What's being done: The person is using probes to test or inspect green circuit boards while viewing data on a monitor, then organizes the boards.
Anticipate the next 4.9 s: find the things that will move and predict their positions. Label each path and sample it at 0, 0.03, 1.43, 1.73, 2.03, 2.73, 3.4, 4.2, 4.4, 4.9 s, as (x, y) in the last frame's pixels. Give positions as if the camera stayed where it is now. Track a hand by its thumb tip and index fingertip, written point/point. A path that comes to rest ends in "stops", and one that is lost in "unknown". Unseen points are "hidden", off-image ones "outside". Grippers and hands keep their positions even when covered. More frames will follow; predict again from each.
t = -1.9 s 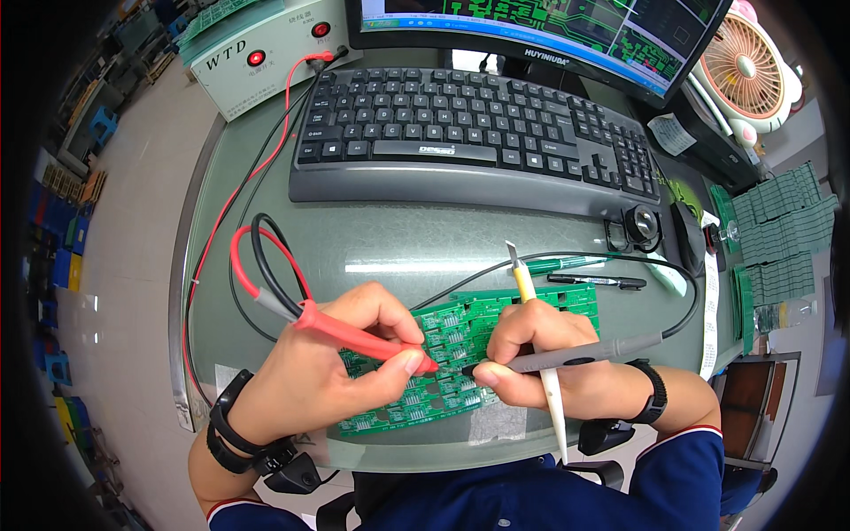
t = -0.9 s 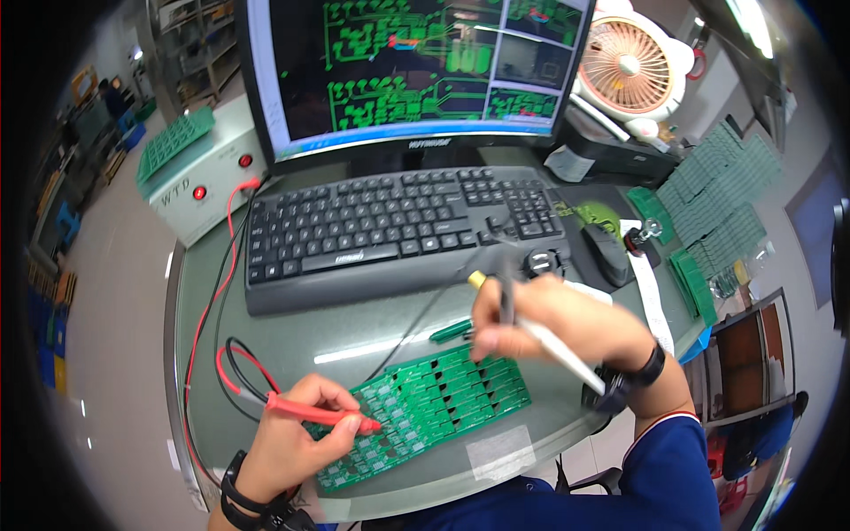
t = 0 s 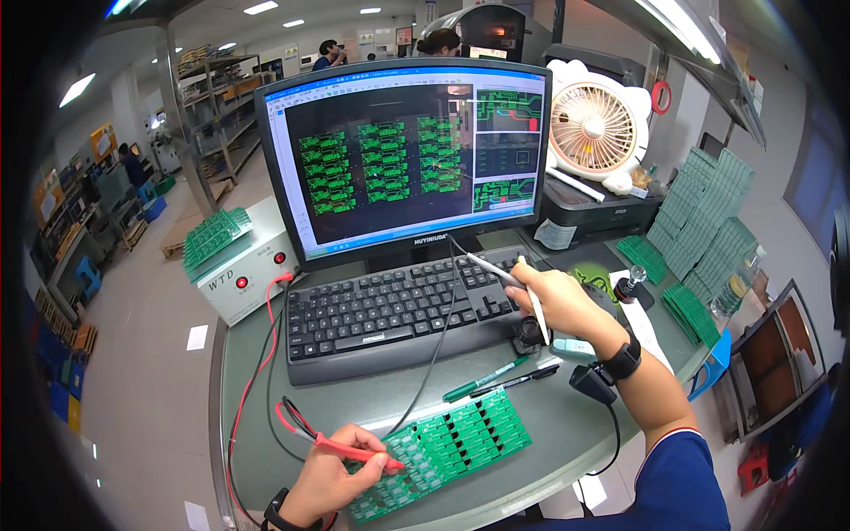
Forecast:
red test probe: (356, 453) (356, 453) (354, 458) (354, 458) (354, 459) (353, 460) (353, 461) (346, 448) (345, 448) (323, 464)
gray test probe: (497, 271) (497, 272) (491, 438) (490, 436) (491, 439) (491, 440) (491, 442) (333, 398) (330, 393) (313, 404)
white and yellow craft knife: (535, 304) (534, 304) (484, 440) (478, 441) (477, 442) (477, 442) (477, 442) (428, 429) (434, 451) (523, 420)
green circuit board panel: (438, 454) (438, 454) (438, 454) (438, 454) (438, 454) (438, 454) (438, 454) (438, 454) (420, 471) (452, 446)
left hand: (385, 461)/(379, 452) (385, 461)/(378, 452) (387, 466)/(379, 456) (390, 463)/(379, 454) (388, 466)/(380, 456) (387, 467)/(381, 456) (390, 466)/(382, 455) (376, 457)/(374, 449) (374, 457)/(374, 452) (324, 438)/(348, 478)
right hand: (510, 292)/(521, 286) (507, 296)/(518, 291) (448, 472)/(461, 453) (441, 468)/(455, 451) (441, 470)/(451, 451) unknown

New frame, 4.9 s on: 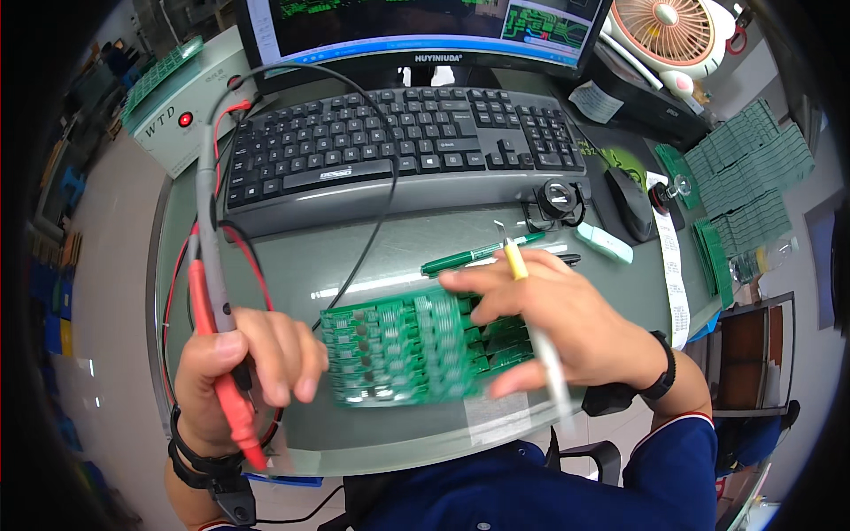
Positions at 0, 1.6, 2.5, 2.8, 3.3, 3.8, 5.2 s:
red test probe: (223, 378) (344, 395) (346, 390) (347, 391) (345, 388) (345, 389) (253, 403)
gray test probe: (212, 272) (368, 327) (376, 318) (376, 323) (375, 319) (377, 319) (230, 273)
white and yellow craft knife: (539, 332) (558, 343) (560, 353) (559, 356) (559, 356) (558, 355) (602, 284)
left hand: (224, 334)/(263, 399) (397, 408)/(385, 419) (390, 410)/(388, 415) (391, 407)/(388, 415) (397, 406)/(388, 415) (397, 408)/(388, 417) (242, 338)/(276, 412)
right hand: (493, 400)/(485, 313) (518, 373)/(486, 342) (486, 366)/(512, 351) (487, 366)/(513, 354) (488, 364)/(515, 351) (488, 364)/(512, 348) (595, 277)/(590, 257)

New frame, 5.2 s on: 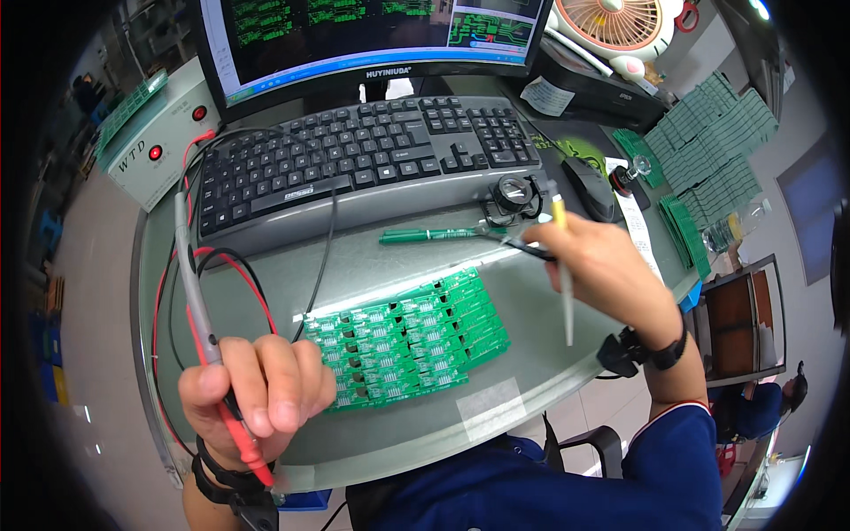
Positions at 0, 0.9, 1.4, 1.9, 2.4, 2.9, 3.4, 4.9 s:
red test probe: (231, 422) (224, 309) (257, 316) (258, 315) (255, 306) (262, 351) (244, 318) (257, 310)
gray test probe: (197, 299) (249, 263) (282, 261) (285, 264) (283, 252) (251, 282) (269, 257) (287, 256)
white and yellow craft knife: (564, 269) (527, 338) (547, 341) (533, 346) (561, 334) (453, 427) (436, 343) (481, 348)
green circuit board panel: (385, 352) (385, 352) (381, 350) (379, 352) (378, 342) (386, 373) (392, 347) (387, 343)
black marker pen: (529, 248) (480, 304) (523, 296) (520, 315) (542, 298) (401, 241) (419, 301) (467, 308)
left hand: (214, 360)/(254, 429) (253, 316)/(274, 325) (319, 321)/(305, 326) (321, 322)/(304, 326) (317, 312)/(303, 317) (306, 334)/(305, 338) (304, 321)/(303, 330) (316, 319)/(304, 326)
right hand: (557, 264)/(548, 244) (451, 335)/(464, 317) (481, 326)/(504, 309) (477, 343)/(502, 325) (500, 323)/(519, 308) (392, 492)/(350, 370) (425, 386)/(391, 333) (402, 349)/(412, 331)

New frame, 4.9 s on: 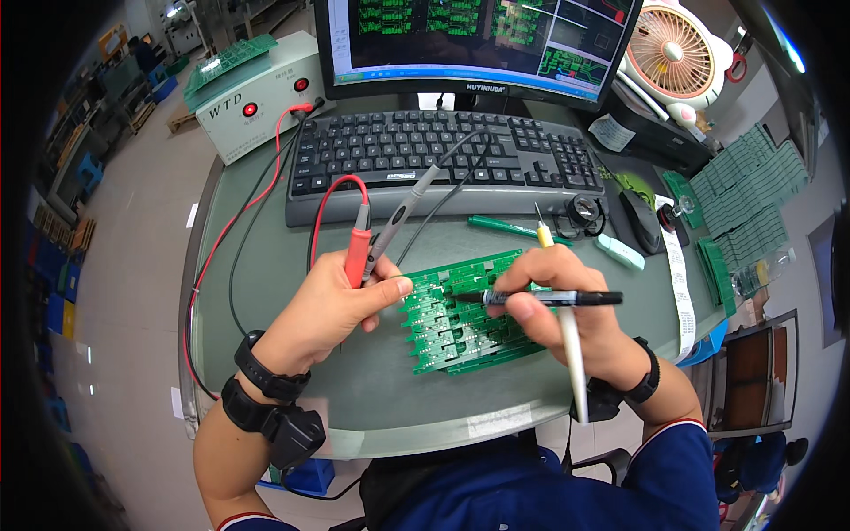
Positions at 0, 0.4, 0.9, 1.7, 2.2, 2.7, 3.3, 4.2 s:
red test probe: (355, 265) (342, 265) (324, 327) (326, 295) (380, 298) (386, 309) (374, 311) (272, 268)
gray test probe: (396, 223) (384, 215) (343, 260) (335, 232) (425, 256) (435, 278) (426, 280) hidden
white and yellow craft knife: (566, 319) (529, 324) (626, 272) (607, 233) (527, 353) (520, 375) (529, 376) (555, 370)
green circuit board panel: (471, 316) (467, 323) (497, 330) (497, 330) (482, 324) (474, 316) (480, 312) (631, 340)
black marker pen: (542, 297) (497, 277) (538, 246) (550, 193) (534, 247) stops
left hand: (413, 284)/(395, 290) (399, 269)/(384, 289) (355, 316)/(356, 378) (371, 272)/(392, 293) (416, 309)/(405, 320) (419, 316)/(405, 327) (418, 317)/(405, 331) (340, 276)/(338, 300)
right hand: (500, 313)/(510, 299) (497, 355)/(499, 312) (577, 219)/(551, 240) (542, 177)/(552, 184) (475, 369)/(468, 350) (472, 377)/(485, 366) (482, 370)/(495, 363) (533, 407)/(553, 348)

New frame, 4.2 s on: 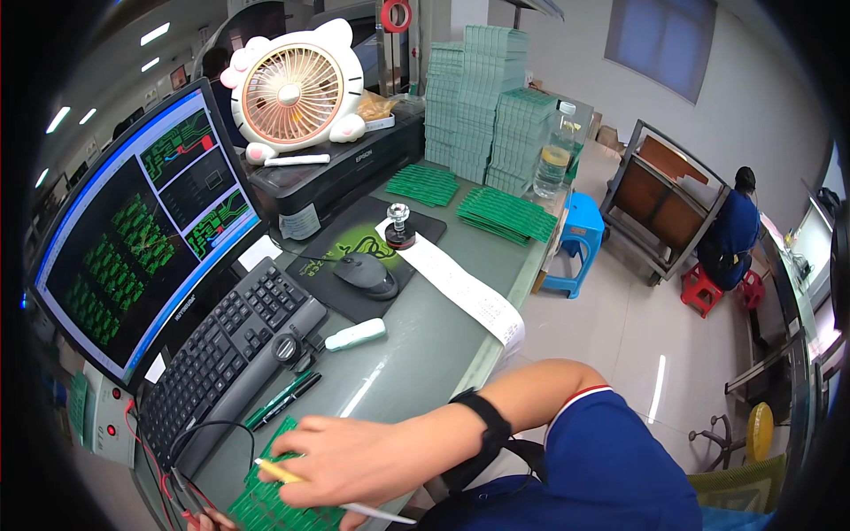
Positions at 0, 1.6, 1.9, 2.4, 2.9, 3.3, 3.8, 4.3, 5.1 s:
red test probe: (193, 520) outside stops
white and yellow craft knife: (332, 498) (437, 199) (413, 205) (394, 199) (409, 197) (321, 339) stops
long white printed paper strip: (462, 288) (462, 288) (454, 300) (445, 312) (497, 392) (393, 437) (281, 366) (220, 420) (312, 336)
left hand: (208, 511)/(220, 522) (499, 385)/(482, 327) (487, 399)/(488, 343) (471, 404)/(475, 365) (500, 463)/(494, 454) (346, 463)/(348, 444) (378, 446)/(383, 400) (105, 447)/(121, 430) (383, 448)/(350, 394)
right hand: (354, 521)/(309, 491) (415, 222)/(403, 202) (396, 221)/(388, 205) (384, 212)/(383, 197) (379, 203)/(392, 186) (373, 411)/(319, 360) (363, 407)/(336, 390) (383, 412)/(338, 382) (360, 354)/(349, 333)

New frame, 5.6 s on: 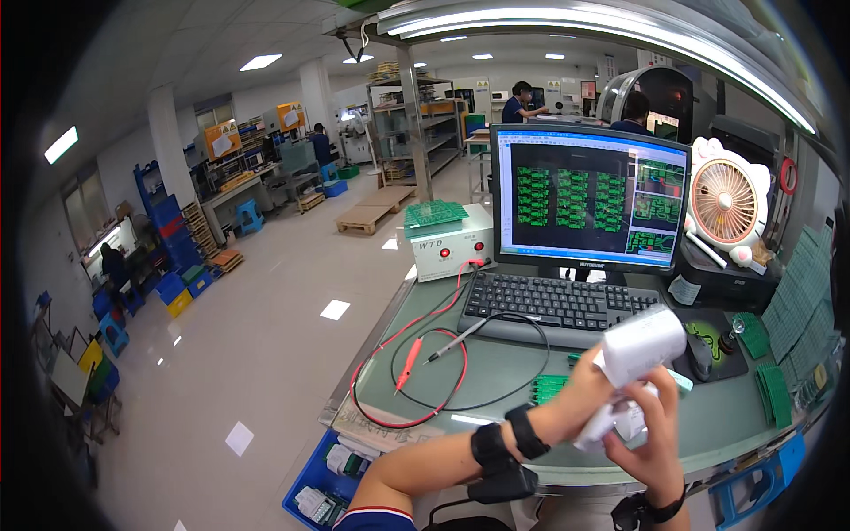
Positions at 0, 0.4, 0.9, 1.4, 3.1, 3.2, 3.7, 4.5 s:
long white printed paper strip: (635, 365) (698, 408) (636, 361) (610, 370) (771, 488) hidden (702, 501) hidden
left hand: (641, 360)/(645, 349) (671, 390)/(682, 353) (635, 376)/(661, 360) (606, 341)/(624, 317) (564, 434)/(598, 379) (561, 432)/(589, 372) unknown
right hand: (622, 426)/(640, 388) (704, 413)/(666, 359) (664, 370)/(684, 344) (649, 428)/(676, 355) unknown

